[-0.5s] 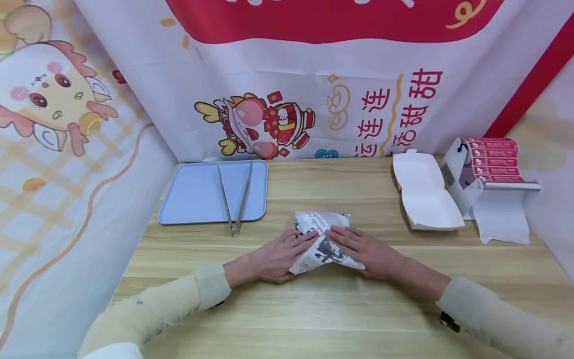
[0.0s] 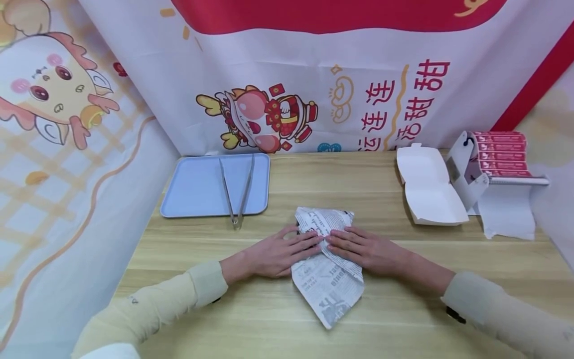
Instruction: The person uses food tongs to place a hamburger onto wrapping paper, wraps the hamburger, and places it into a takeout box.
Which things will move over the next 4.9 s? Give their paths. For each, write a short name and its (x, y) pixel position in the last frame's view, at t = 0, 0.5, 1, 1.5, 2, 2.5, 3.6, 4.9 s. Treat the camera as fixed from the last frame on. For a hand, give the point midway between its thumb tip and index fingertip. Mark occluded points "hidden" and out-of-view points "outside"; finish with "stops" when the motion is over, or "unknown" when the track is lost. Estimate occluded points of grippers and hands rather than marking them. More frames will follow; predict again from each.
hamburger wrapped in newsprint-pattern paper: (325, 240) (325, 240) (324, 239) (326, 232) (325, 233) (324, 234) (324, 228) (320, 223)
left hand: (307, 258) (309, 257) (307, 250) (303, 242) (292, 237) (292, 237) (334, 227) (329, 226)
right hand: (334, 252) (333, 254) (335, 251) (339, 234) (342, 229) (345, 234) (340, 212) unknown

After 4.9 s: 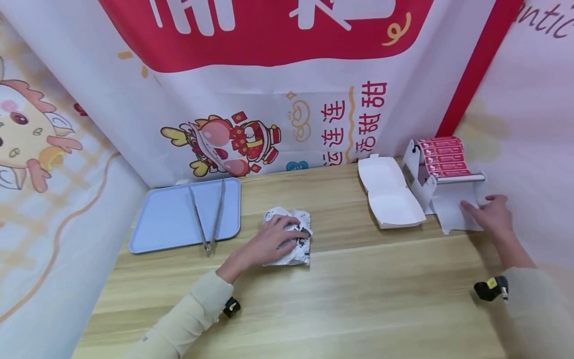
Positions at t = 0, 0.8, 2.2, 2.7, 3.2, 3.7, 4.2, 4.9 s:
red sealing sticker: hidden (456, 177) (455, 179) (469, 175) (458, 177) (321, 211) (315, 219) (313, 234)

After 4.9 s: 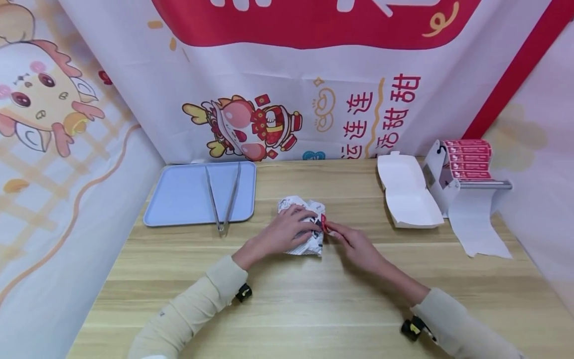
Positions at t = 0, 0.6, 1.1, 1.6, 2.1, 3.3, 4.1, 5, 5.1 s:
hamburger wrapped in newsprint-pattern paper: (301, 225) (303, 228) (303, 228) (303, 228) (306, 226) (299, 226) (273, 222) (326, 218) (326, 219)
red and white clamshell takeout box: (408, 191) (408, 191) (408, 191) (408, 191) (407, 193) (383, 200) (337, 207) (325, 217) (323, 218)
red sealing sticker: (327, 226) (324, 241) (323, 234) (320, 237) (318, 241) (315, 246) (289, 239) (335, 244) (335, 245)
left hand: (312, 232) (313, 231) (312, 232) (311, 231) (304, 234) (296, 220) (270, 208) (323, 204) (325, 206)
right hand: (325, 228) (317, 235) (315, 267) unknown

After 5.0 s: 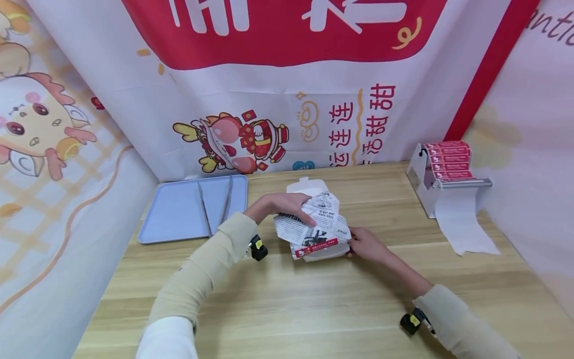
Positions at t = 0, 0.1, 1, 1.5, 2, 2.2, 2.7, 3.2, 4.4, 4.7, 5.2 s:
hamburger wrapped in newsprint-pattern paper: (314, 224) (314, 225) (317, 231) (316, 232) (316, 230) (317, 231) (323, 234) (320, 234) (319, 243) (289, 220) (289, 220)
red and white clamshell takeout box: (316, 223) (314, 224) (313, 211) (313, 211) (313, 211) (313, 211) (313, 211) (313, 210) (316, 223) stops
left hand: (311, 211) (312, 212) (312, 213) (310, 221) (315, 226) (317, 232) (314, 233) (325, 247) (308, 247) (303, 267) (307, 248)
right hand: (337, 236) (338, 234) (319, 224) (312, 238) (315, 231) (317, 234) (324, 199) (314, 182) (309, 222) (308, 224) (298, 233)

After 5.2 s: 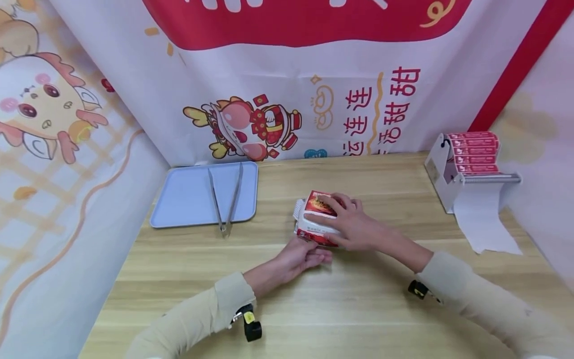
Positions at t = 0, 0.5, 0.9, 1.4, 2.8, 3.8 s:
left hand: (317, 240) (313, 240) (314, 241) (313, 241) (315, 241) (295, 249)

